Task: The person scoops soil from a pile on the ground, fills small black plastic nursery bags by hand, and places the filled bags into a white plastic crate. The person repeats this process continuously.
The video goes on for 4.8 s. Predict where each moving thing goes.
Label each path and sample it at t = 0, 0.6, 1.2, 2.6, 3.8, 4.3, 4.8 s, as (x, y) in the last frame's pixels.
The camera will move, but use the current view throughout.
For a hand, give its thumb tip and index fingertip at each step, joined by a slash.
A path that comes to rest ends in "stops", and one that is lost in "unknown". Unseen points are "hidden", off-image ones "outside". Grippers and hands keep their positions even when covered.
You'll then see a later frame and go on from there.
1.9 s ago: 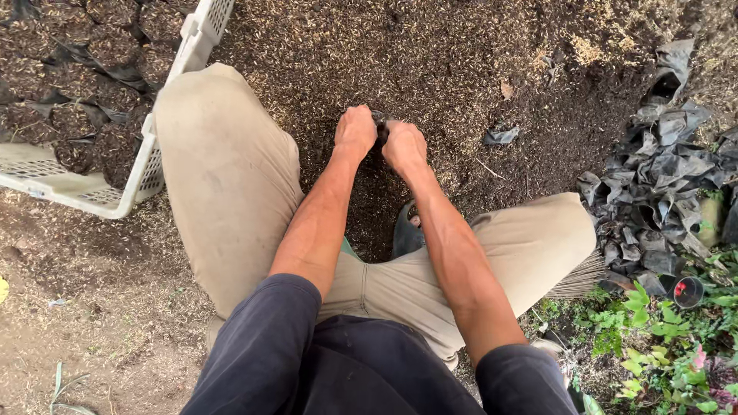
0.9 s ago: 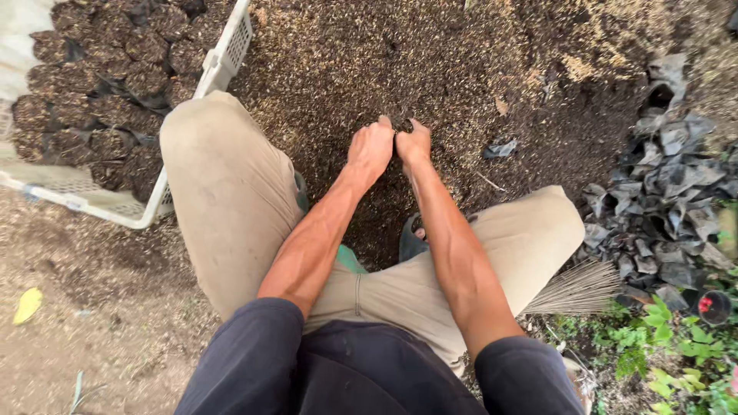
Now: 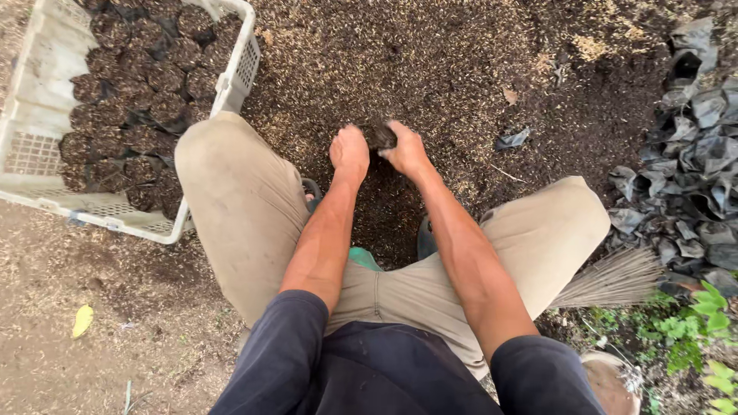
small black plastic nursery bag: (378, 137) (402, 116) (397, 99) (396, 111) (394, 74) (400, 77) (400, 101)
left hand: (354, 127)/(354, 132) (393, 110)/(381, 115) (381, 108)/(373, 101) (390, 114)/(379, 110) (383, 99)/(372, 44) (407, 103)/(389, 47) (399, 84)/(397, 77)
right hand: (375, 151)/(379, 119) (434, 88)/(413, 93) (396, 108)/(397, 92) (393, 114)/(388, 105) (427, 99)/(426, 54) (458, 71)/(471, 30) (421, 82)/(402, 77)

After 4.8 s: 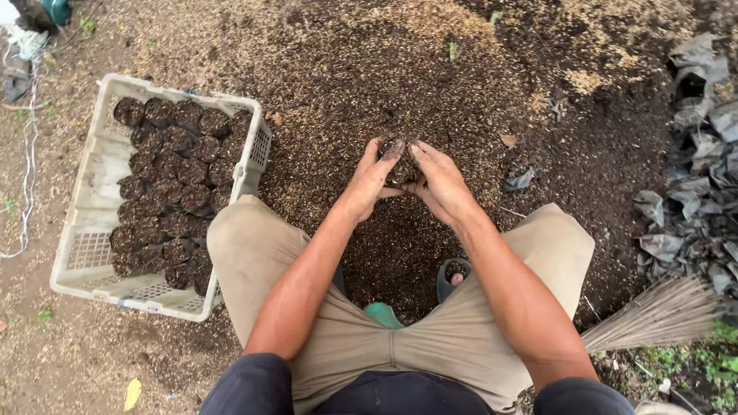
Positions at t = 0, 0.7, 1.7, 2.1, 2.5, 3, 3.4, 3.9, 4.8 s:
small black plastic nursery bag: (399, 165) (428, 143) (231, 212) hidden hidden hidden hidden hidden hidden
small black plastic nursery bag: (518, 181) (518, 181) (518, 181) (518, 181) (527, 176) (442, 159) (441, 163) (433, 151) (407, 163)
left hand: (396, 151)/(395, 141) (430, 158)/(415, 114) (228, 224)/(206, 207) (202, 205)/(161, 174) (431, 188)/(435, 178) (456, 162)/(443, 145) (431, 175)/(427, 168) (418, 166)/(418, 166) (395, 156)/(388, 149)
right hand: (415, 147)/(397, 143) (432, 120)/(424, 122) (419, 145)/(421, 123) (407, 191)/(408, 176) (517, 170)/(532, 179) (463, 158)/(463, 153) (468, 136)/(455, 149) (433, 169)/(439, 156) (421, 158)/(428, 133)

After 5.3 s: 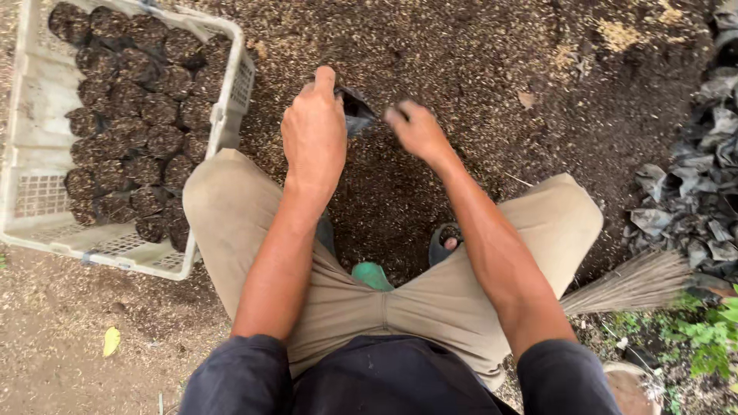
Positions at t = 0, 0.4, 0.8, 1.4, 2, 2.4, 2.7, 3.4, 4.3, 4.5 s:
small black plastic nursery bag: (355, 112) (354, 115) (394, 124) (419, 136) (416, 141) (412, 119) (419, 120) (388, 93) (417, 109) (420, 119)
left hand: (337, 98)/(327, 85) (341, 100)/(332, 87) (378, 105)/(381, 97) (394, 129)/(399, 116) (401, 127)/(394, 113) (395, 116)/(386, 107) (414, 111)/(398, 111) (359, 83)/(390, 73) (390, 86)/(401, 94) (394, 94)/(411, 104)
right hand: (385, 114)/(394, 110) (373, 179)/(372, 151) (431, 125)/(434, 107) (414, 148)/(426, 140) (421, 168)/(416, 145) (425, 132)/(426, 112) (432, 111)/(426, 100) (403, 121)/(411, 118) (440, 143)/(427, 87) (438, 145)/(425, 81)

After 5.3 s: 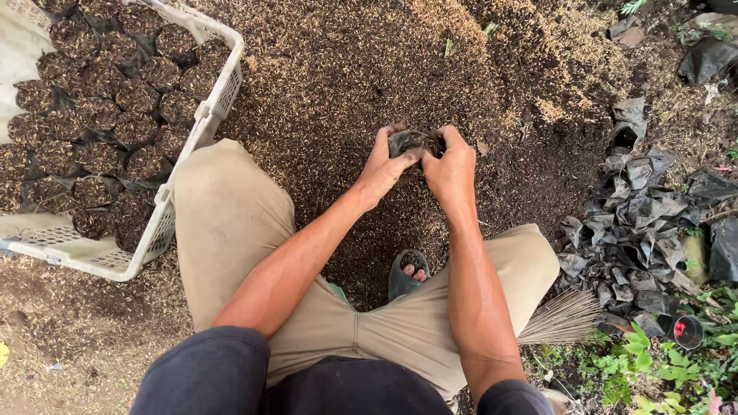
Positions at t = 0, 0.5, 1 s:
small black plastic nursery bag: (414, 144) (422, 141) (377, 114)
left hand: (416, 148)/(404, 131) (409, 123)/(395, 119) (353, 96)/(367, 100)
right hand: (426, 147)/(433, 139) (432, 133)/(438, 118) (387, 137)/(392, 143)

